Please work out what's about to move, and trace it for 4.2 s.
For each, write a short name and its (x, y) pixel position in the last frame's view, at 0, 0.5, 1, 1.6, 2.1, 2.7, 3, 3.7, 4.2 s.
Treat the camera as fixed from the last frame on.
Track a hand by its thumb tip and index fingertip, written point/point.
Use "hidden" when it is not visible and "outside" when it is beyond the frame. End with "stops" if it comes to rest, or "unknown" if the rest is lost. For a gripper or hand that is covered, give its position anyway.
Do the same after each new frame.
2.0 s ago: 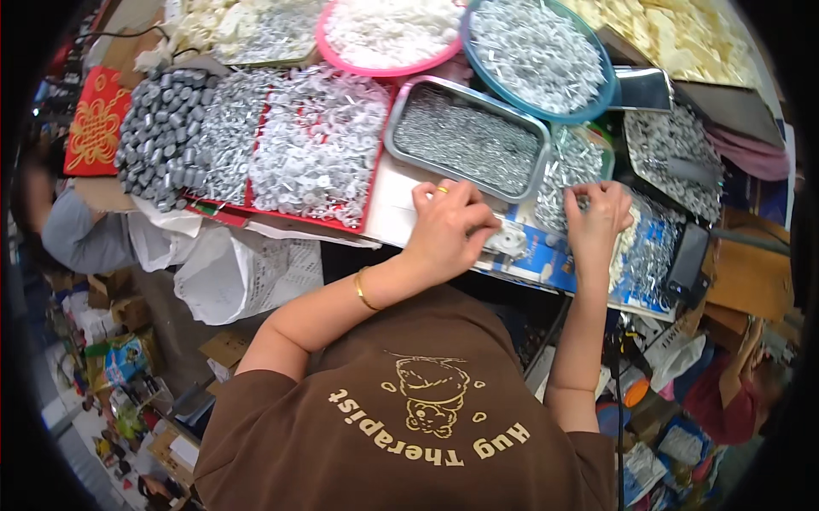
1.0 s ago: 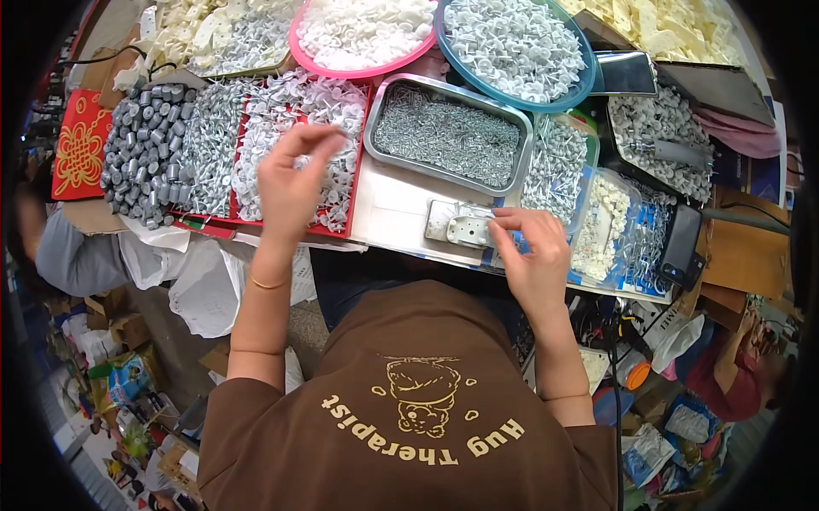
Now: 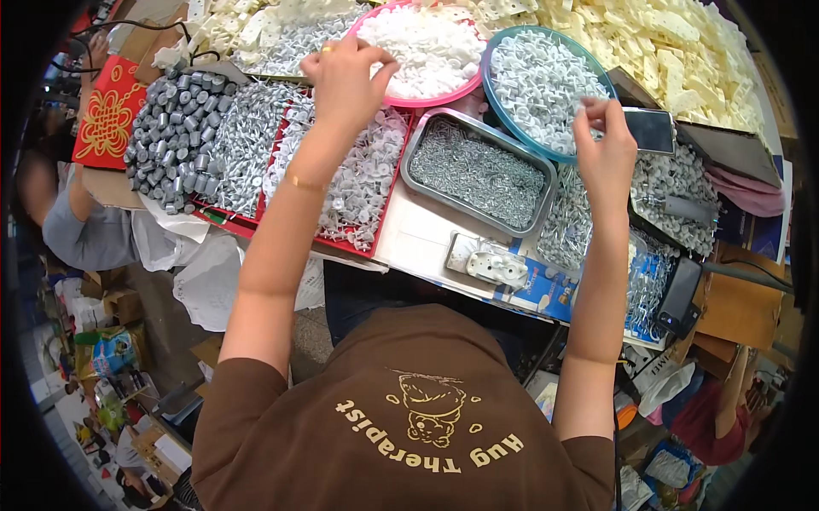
white gear with metal axle: (582, 107) (554, 213) (509, 223) hidden hidden hidden hidden hidden hidden
small white plastic gear: hidden (431, 107) (485, 221) (495, 255) hidden hidden hidden hidden hidden
small pale gear on shaft: hidden hidden hidden hidden hidden hidden hidden (486, 207) (484, 256)
left hand: (392, 66)/(388, 59) (428, 111)/(423, 101) (474, 217)/(476, 213) (484, 258)/(483, 249) (487, 262)/(483, 254) (299, 49)/(293, 46) (294, 38)/(286, 37) (477, 214)/(478, 204) (470, 281)/(476, 272)
right hand: (581, 108)/(587, 115) (560, 216)/(563, 209) (517, 221)/(521, 217) (500, 175)/(501, 169) (494, 175)/(499, 173) (506, 175)/(508, 169) (515, 171)/(513, 162) (508, 209)/(499, 200) (503, 257)/(504, 247)

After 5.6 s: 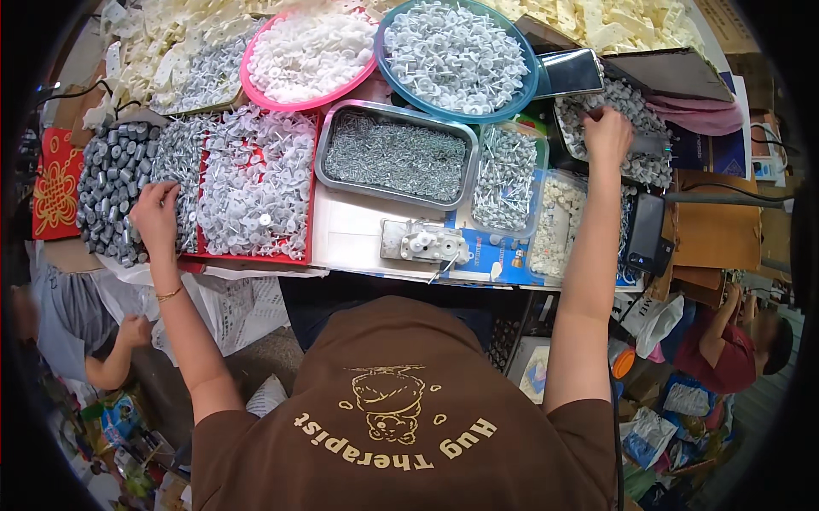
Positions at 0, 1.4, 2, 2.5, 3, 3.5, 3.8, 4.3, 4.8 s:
cream perforated gearbox cover: hidden hidden hidden hidden (529, 182) (564, 221) (567, 227) (524, 205) (540, 231)
grey metal flywheel: hidden hidden hidden hidden hidden hidden (127, 153) (456, 252) (462, 251)
left hand: (173, 190)/(169, 184) (394, 242)/(402, 235) (409, 267)/(405, 253) (175, 164)/(162, 158) (145, 153)/(128, 150) (140, 159)/(130, 153) (137, 147)/(122, 147) (463, 280)/(456, 243) (449, 262)/(459, 241)
right hand: (589, 113)/(597, 113) (438, 251)/(443, 244) (493, 109)/(500, 105) outside (501, 183)/(515, 154) (570, 207)/(551, 193) (575, 212)/(557, 185) (529, 204)/(508, 197) (525, 231)/(515, 219)

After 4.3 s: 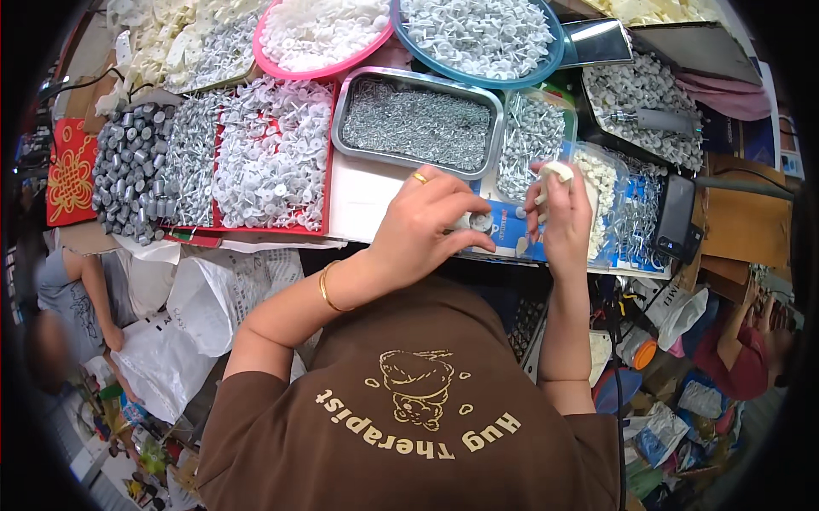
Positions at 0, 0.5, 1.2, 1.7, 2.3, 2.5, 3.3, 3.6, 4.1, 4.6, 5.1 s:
cream perforated gearbox cover: (554, 176) (571, 203) (512, 194) (448, 208) (446, 219) (451, 211) (457, 212) (458, 214) stops
left hand: (487, 252)/(481, 212) (473, 233)/(484, 211) (471, 241)/(476, 184) (423, 225)/(415, 215) (424, 237)/(426, 202) (429, 237)/(432, 191) (447, 234)/(452, 193) (437, 237)/(449, 201) (435, 236)/(443, 195) (452, 233)/(432, 204) (429, 229)/(441, 195)
right hand: (559, 174)/(537, 167) (555, 203)/(544, 191) (521, 207)/(523, 199) (454, 230)/(460, 194) (455, 234)/(455, 200) (456, 234)/(456, 199) (480, 232)/(481, 199) (479, 234)/(480, 202) (464, 256)/(474, 238) (464, 250)/(476, 244) (590, 188)/(593, 187)

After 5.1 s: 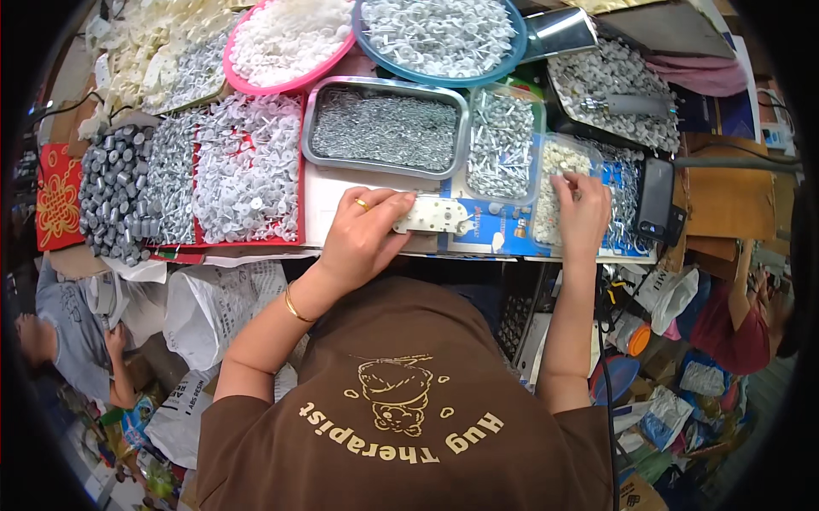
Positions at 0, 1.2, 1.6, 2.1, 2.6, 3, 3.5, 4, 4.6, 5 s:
left hand: (404, 232)/(412, 197) (369, 150)/(360, 149) (374, 146)/(374, 136) (395, 216)/(401, 210) (379, 138)/(370, 139) (382, 141)/(379, 132) (379, 158)/(379, 158) (390, 213)/(385, 211) (385, 204)/(390, 193) (429, 227)/(429, 222)
right hand: (564, 178)/(568, 178) (476, 230)/(471, 221) (438, 146)/(447, 139) (453, 198)/(448, 191) (443, 148)/(448, 141) (447, 144)/(449, 136) (475, 159)/(478, 157) (448, 148)/(450, 142) (468, 205)/(476, 207) (555, 115)/(548, 117)

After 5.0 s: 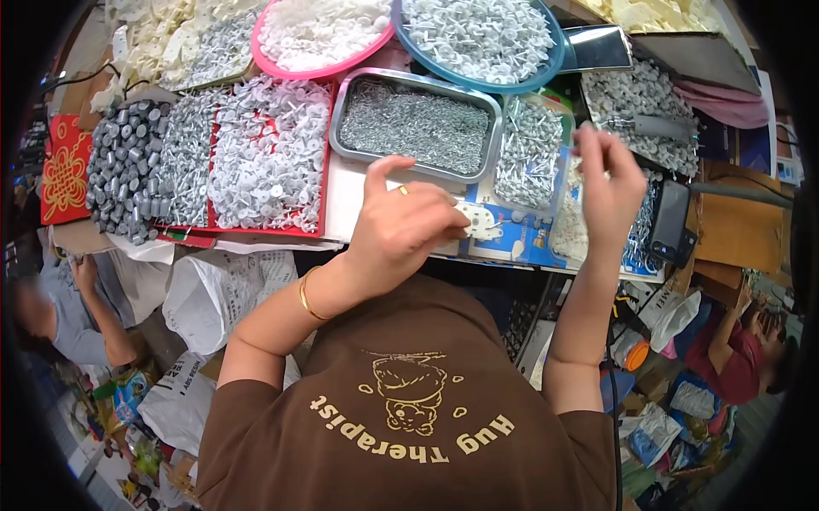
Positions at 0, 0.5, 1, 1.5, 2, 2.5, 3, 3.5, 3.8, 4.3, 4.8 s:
grey electric screwdriver: (663, 126) (665, 117) (713, 135) (638, 194) (587, 277) (602, 276) (646, 246) (642, 259) (644, 278) (639, 274) (601, 222)
left hand: (455, 231)/(457, 227) (454, 239)/(465, 236) (406, 142)/(402, 139) (411, 197)/(414, 190) (424, 232)/(427, 227) (425, 237)/(430, 225) (451, 226)/(463, 229) (489, 259)/(464, 234) (492, 263)/(476, 239) (484, 251)/(489, 233) (465, 234)/(459, 223)
right hand: (585, 132)/(578, 132) (643, 103)/(679, 106) (696, 111)/(739, 145) (665, 181)/(608, 162) (597, 275)/(524, 213) (623, 287)/(544, 222) (685, 241)/(604, 192) (647, 245)/(580, 212) (615, 255)/(570, 214) (604, 253)/(563, 206) (578, 197)/(558, 192)

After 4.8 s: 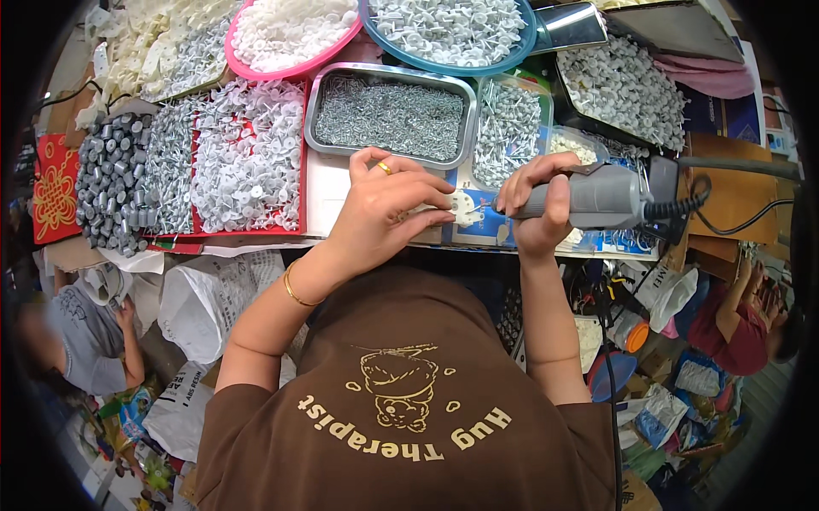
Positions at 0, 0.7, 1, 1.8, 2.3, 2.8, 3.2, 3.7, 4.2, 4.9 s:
grey electric screwdriver: (582, 198) (647, 267) (641, 240) (600, 236) (590, 195) (539, 191) (491, 183) (547, 231) (588, 201) (674, 92)
cream perforated gearbox cover: (461, 208) (459, 204) (459, 202) (465, 209) (462, 212) (431, 205) (428, 205) (425, 205) (430, 205) (437, 205)
left hand: (445, 222)/(438, 211) (469, 240)/(470, 226) (464, 238)/(473, 227) (465, 225)/(463, 200) (462, 224)/(462, 195) (423, 230)/(406, 195) (420, 224)/(407, 195) (419, 229)/(410, 200) (459, 252)/(459, 204) (408, 226)/(425, 187)
right hand: (557, 175)/(537, 172) (688, 272)/(614, 226) (676, 235)/(598, 202) (507, 224)/(516, 202) (532, 165)/(514, 166) (417, 218)/(443, 187) (368, 209)/(398, 194) (419, 240)/(441, 207) (535, 192)/(475, 159) (676, 79)/(671, 79)

